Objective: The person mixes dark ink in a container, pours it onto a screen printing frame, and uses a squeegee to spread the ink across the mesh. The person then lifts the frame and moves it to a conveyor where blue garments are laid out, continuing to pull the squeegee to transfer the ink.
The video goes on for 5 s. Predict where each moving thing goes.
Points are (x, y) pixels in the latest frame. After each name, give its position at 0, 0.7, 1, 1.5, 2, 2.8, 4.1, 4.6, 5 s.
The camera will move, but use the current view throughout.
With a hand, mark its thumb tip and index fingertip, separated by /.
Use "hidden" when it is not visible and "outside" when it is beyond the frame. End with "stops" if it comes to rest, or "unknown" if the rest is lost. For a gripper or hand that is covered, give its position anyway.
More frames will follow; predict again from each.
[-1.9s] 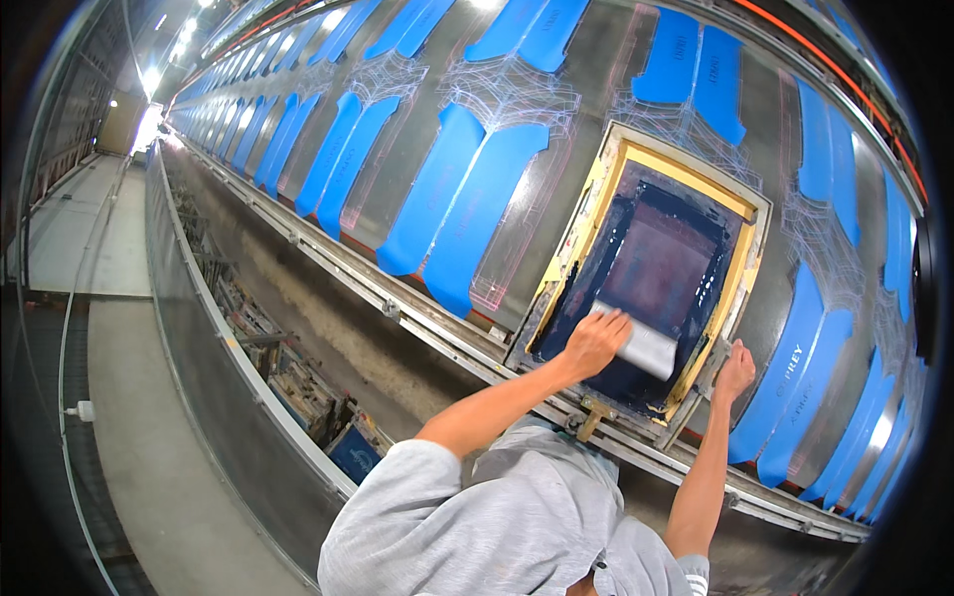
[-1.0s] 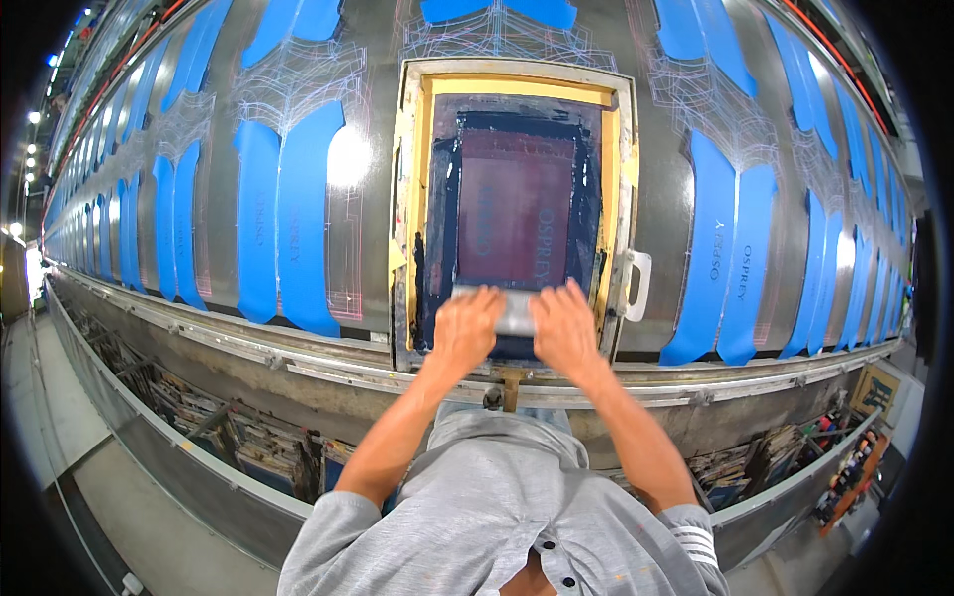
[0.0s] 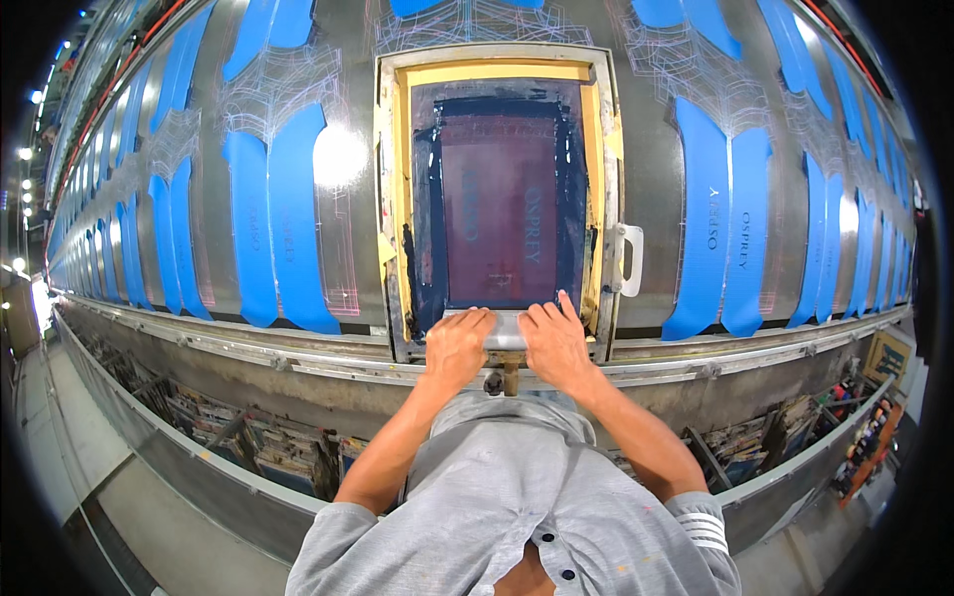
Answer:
silver metal squeegee: (505, 328) (500, 248) (499, 332) (501, 329) (325, 318) (300, 236) (290, 157) (296, 314) (289, 180)
screen printing frame with yellow tape: (498, 198) (498, 198) (498, 198) (501, 195) (339, 197) (329, 207) (295, 209) stops
left hand: (475, 331)/(492, 312) (468, 256)/(490, 237) (474, 337)/(490, 319) (469, 332)/(486, 316) (307, 320)/(314, 310) (284, 239)/(290, 225) (271, 164)/(285, 154) (279, 317)/(289, 303) (269, 187)/(282, 182)
right hand: (533, 334)/(528, 322) (535, 251)/(529, 245) (518, 357)/(526, 306) (639, 213)/(638, 226) (445, 206)/(444, 228) (423, 215)/(429, 225) (308, 161)/(310, 159) (313, 321)/(308, 311) (307, 178)/(309, 179)

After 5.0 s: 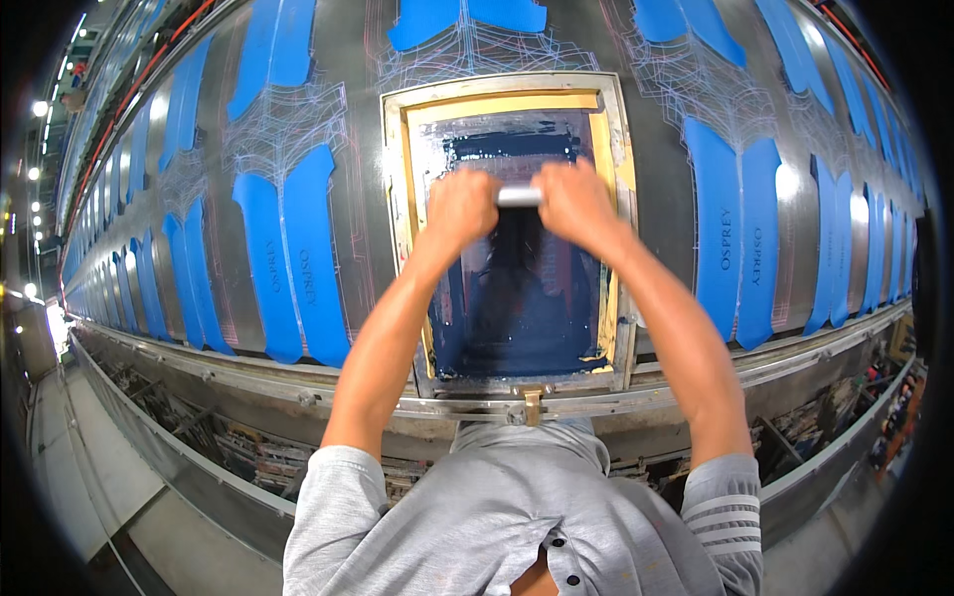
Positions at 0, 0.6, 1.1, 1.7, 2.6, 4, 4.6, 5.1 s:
silver metal squeegee: (516, 197) (523, 364) (521, 363) (336, 358) (317, 207) (318, 318) (308, 190) (326, 359)
screen printing frame with yellow tape: (513, 232) (513, 232) (512, 227) (338, 243) (315, 253) stops
left hand: (483, 201)/(498, 197) (499, 370)/(512, 353) (491, 366)/(511, 350) (317, 361)/(324, 347) (294, 214)/(308, 202) (303, 321)/(311, 308) (285, 197)/(299, 189) (309, 362)/(317, 346)
right hand: (549, 199)/(545, 199) (539, 376)/(543, 356) (646, 236)/(645, 250) (432, 253)/(438, 269) (404, 253)/(421, 239) (340, 322)/(334, 312) (330, 195)/(330, 188) (339, 371)/(336, 351)

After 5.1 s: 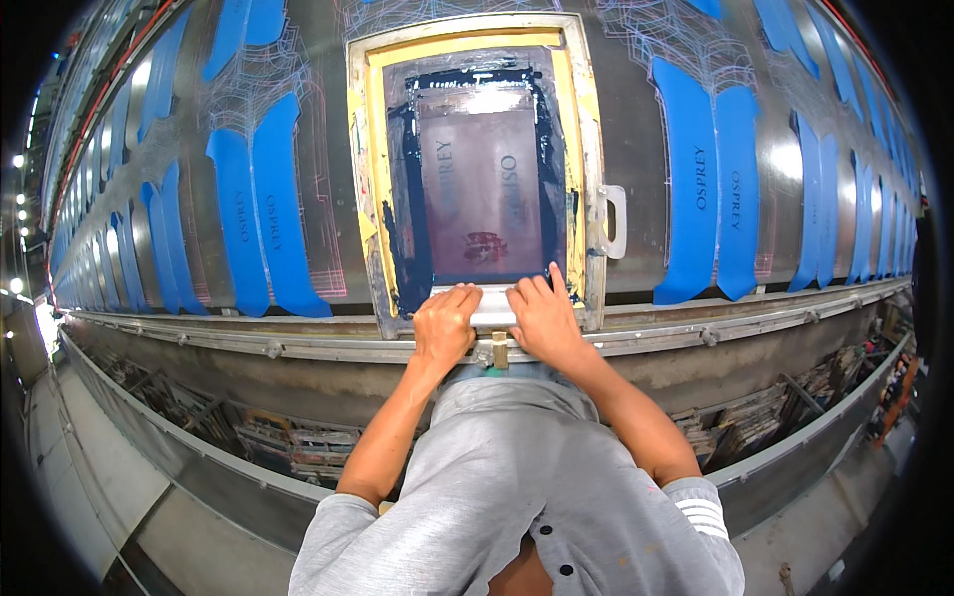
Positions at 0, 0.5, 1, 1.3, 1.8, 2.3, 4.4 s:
silver metal squeegee: (492, 304) (489, 303) (318, 304) (290, 312) (284, 245) (269, 132) (290, 278)
screen printing frame with yellow tape: (479, 173) (478, 169) (315, 188) (300, 199) (301, 194) (275, 202) (275, 202)
left hand: (461, 311)/(478, 289) (461, 304)/(474, 289) (296, 315)/(304, 296) (270, 319)/(279, 302) (265, 255)/(272, 237) (250, 138)/(266, 128) (275, 280)/(282, 264)
right hand: (512, 316)/(510, 291) (611, 172)/(615, 174) (407, 190)/(413, 191) (376, 200)/(386, 205) (376, 196)/(386, 201) (287, 133)/(290, 125) (318, 281)/(307, 268)

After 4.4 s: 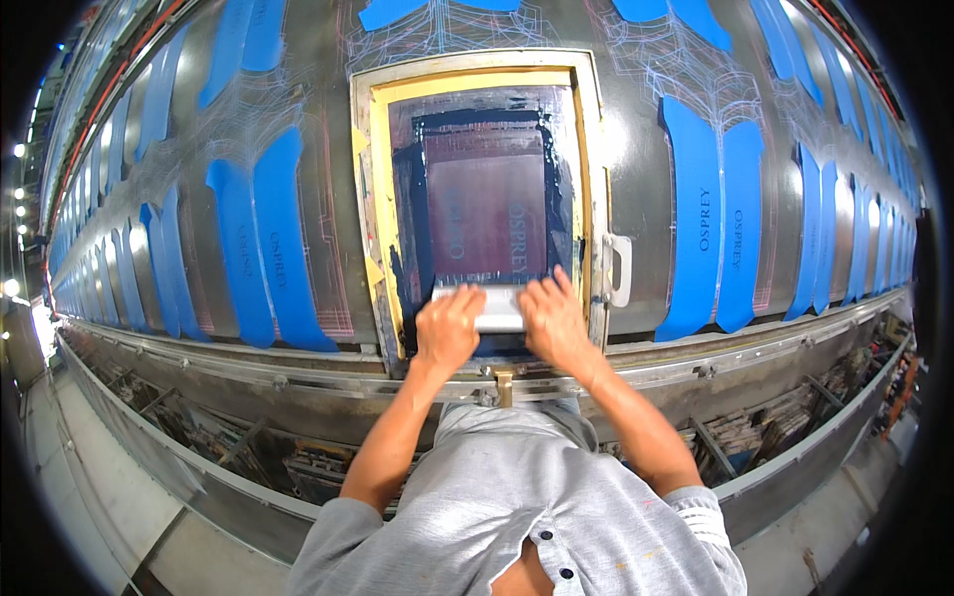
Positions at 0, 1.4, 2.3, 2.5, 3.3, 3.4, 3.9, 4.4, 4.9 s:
silver metal squeegee: (495, 308) (305, 337) (279, 159) (290, 178) (293, 174) (294, 203) (299, 284) (294, 259) (308, 332)
screen printing frame with yellow tape: (483, 209) (298, 231) (267, 236) (267, 236) (267, 236) (267, 236) (267, 236) (267, 236) (276, 245)
left hand: (465, 311)/(482, 291) (286, 344)/(293, 330) (267, 167)/(282, 157) (271, 186)/(285, 176) (269, 186)/(285, 178) (274, 209)/(288, 199) (281, 285)/(293, 277) (278, 264)/(289, 249) (291, 339)/(299, 325)
right hand: (537, 313)/(525, 297) (395, 233)/(404, 232) (289, 172)/(293, 143) (312, 178)/(309, 177) (317, 178)/(315, 176) (319, 205)/(313, 200) (324, 284)/(321, 280) (320, 262)/(311, 255) (369, 250)/(389, 231)

